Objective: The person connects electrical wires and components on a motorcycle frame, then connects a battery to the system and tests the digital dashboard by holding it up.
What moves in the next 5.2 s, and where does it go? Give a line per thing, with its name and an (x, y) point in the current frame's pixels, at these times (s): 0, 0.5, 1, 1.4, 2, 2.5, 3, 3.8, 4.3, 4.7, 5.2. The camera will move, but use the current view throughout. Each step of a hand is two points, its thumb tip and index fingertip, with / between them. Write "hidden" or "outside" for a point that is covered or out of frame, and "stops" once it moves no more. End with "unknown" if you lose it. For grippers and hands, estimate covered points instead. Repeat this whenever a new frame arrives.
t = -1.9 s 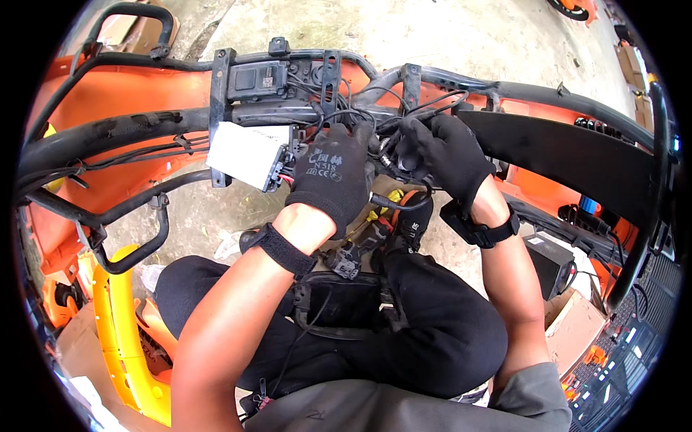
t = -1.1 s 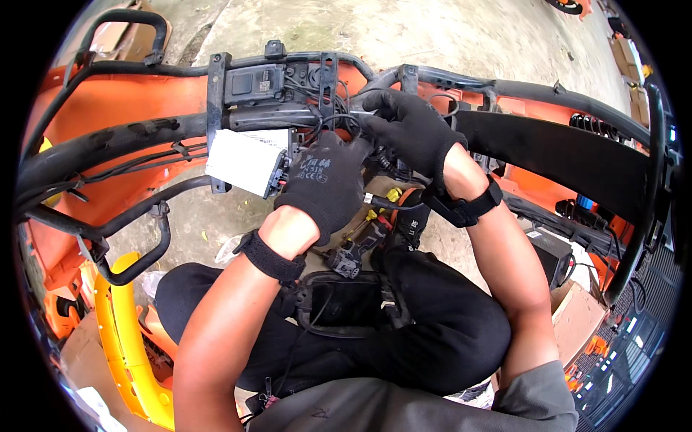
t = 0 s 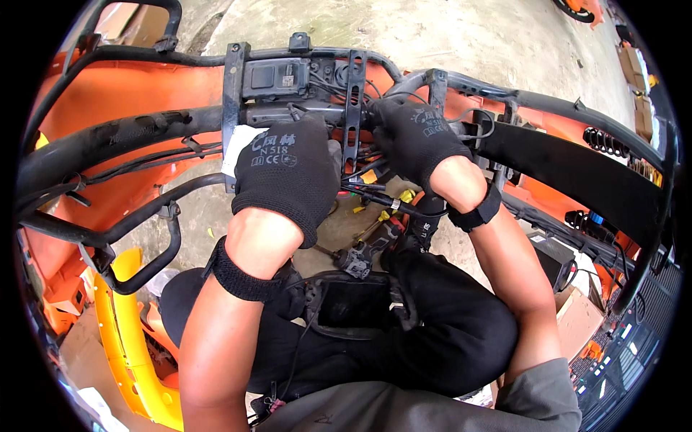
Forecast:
black wiring harness: (365, 138) (380, 143) (367, 126) (368, 131) (381, 141) (388, 146) stops
left hand: (328, 147)/(312, 135) (352, 165)/(338, 146) (362, 185)/(358, 164) (360, 189)/(352, 168) (356, 175)/(340, 160) (320, 143)/(320, 119) (311, 131)/(297, 105) (379, 198)/(384, 160) (388, 149)/(363, 60) (326, 174)/(299, 130) (364, 171)/(325, 116)
right hand: (381, 128)/(377, 124) (359, 89)/(354, 74) (341, 82)/(341, 75) (336, 78)/(337, 71) (392, 100)/(382, 88) (460, 176)/(452, 158) (457, 185)/(450, 169) (448, 181)/(439, 165) (452, 178)/(444, 164) (446, 181)/(439, 169) (450, 175)/(442, 167)

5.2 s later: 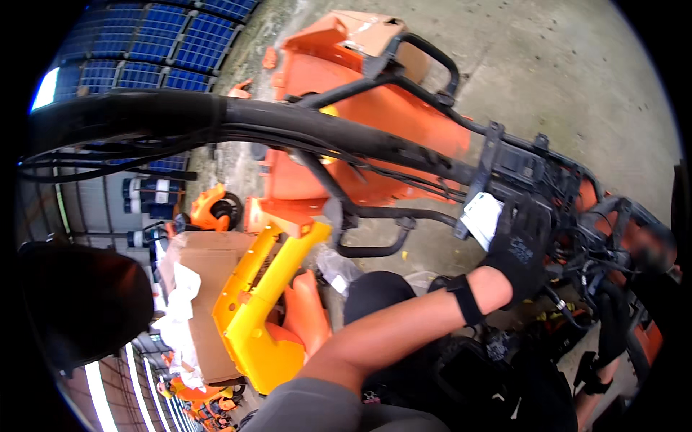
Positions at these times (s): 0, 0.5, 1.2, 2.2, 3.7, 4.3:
left hand: (551, 268)/(542, 211) (551, 265)/(538, 212) (548, 264)/(537, 213) (541, 260)/(534, 210) (525, 259)/(537, 214) (537, 260)/(535, 218)

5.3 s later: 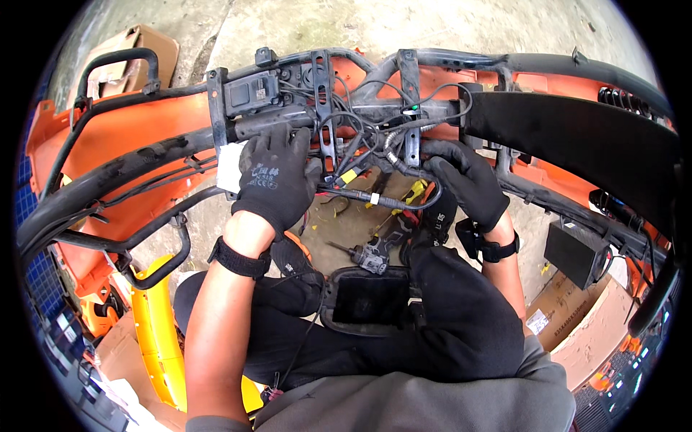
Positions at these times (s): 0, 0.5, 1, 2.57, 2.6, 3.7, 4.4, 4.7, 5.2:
left hand: (312, 167)/(303, 130) (311, 146)/(309, 119) (349, 198)/(350, 182) (341, 198)/(335, 189) (342, 198)/(335, 189) (342, 193)/(333, 188) (338, 191)/(335, 187) (336, 192)/(336, 186) (327, 162)/(329, 151)

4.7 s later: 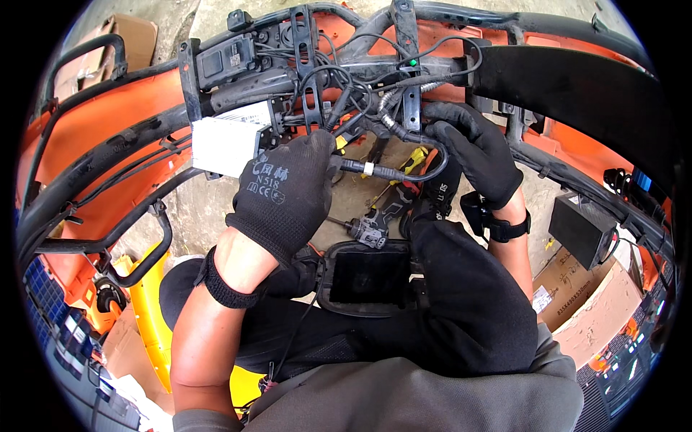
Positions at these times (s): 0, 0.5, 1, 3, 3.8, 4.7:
black power cable with blue plug: hidden (642, 179) (642, 179) (562, 246) (493, 228) (499, 219)
black wiring harness: (348, 106) (370, 104) stops
left hand: (325, 163)/(324, 156) (310, 129)/(312, 116) (333, 160)/(339, 132) (564, 335)/(598, 276) (480, 239)/(498, 212) (495, 243)/(506, 211)
right hand: (442, 127)/(427, 110) (442, 126)/(428, 109) (468, 156)/(463, 142) (568, 280)/(578, 276) (602, 239)/(612, 243) (586, 241)/(582, 244)

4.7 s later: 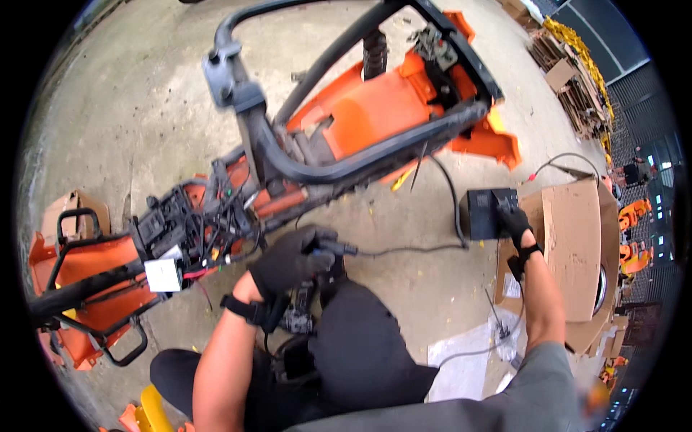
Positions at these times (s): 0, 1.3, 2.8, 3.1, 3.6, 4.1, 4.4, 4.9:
black battery with carry handle: (489, 214) (431, 260) (411, 254) (408, 240) (405, 238) (404, 240) (404, 241) (398, 236)
black power cable with blue plug: (335, 248) (365, 225) (357, 229) (367, 224) (374, 225) (368, 231) (371, 230) (379, 225)
left hand: (332, 264)/(335, 240) (385, 259)/(390, 244) (358, 255)/(363, 236) (367, 248)/(368, 229) (370, 235)/(379, 218) (366, 242)/(365, 226) (376, 244)/(369, 228) (390, 247)/(376, 229)
right hand: (498, 207)/(501, 212) (459, 290)/(476, 269) (445, 245)/(441, 247) (438, 241)/(431, 234) (428, 245)/(422, 241) (426, 241)/(420, 241) (431, 241)/(429, 236) (386, 229)/(382, 218)

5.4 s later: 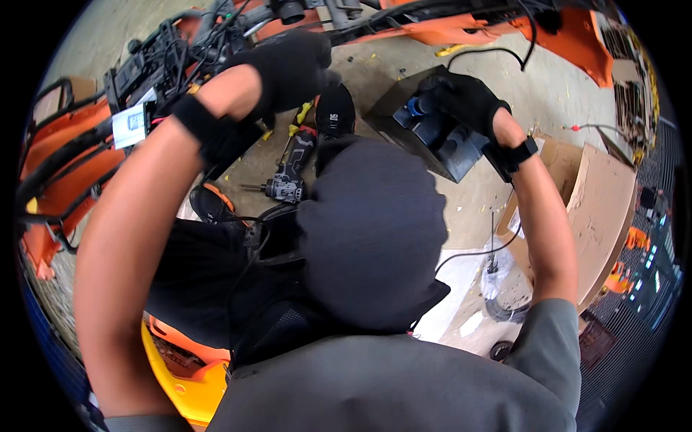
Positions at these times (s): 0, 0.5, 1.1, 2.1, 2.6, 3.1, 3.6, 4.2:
left hand: (332, 75)/(320, 65) (288, 138)/(277, 117) (287, 169)/(286, 142) (302, 182)/(301, 149) (271, 178)/(268, 141) (303, 161)/(308, 138) (289, 154)/(286, 141) (257, 171)/(250, 140)
right hand: (432, 91)/(424, 85) (434, 113)/(430, 95) (443, 109)/(425, 90) (436, 110)/(435, 107) (428, 98)/(427, 86) (386, 106)/(384, 102) (396, 98)/(401, 92) (448, 91)/(442, 79)

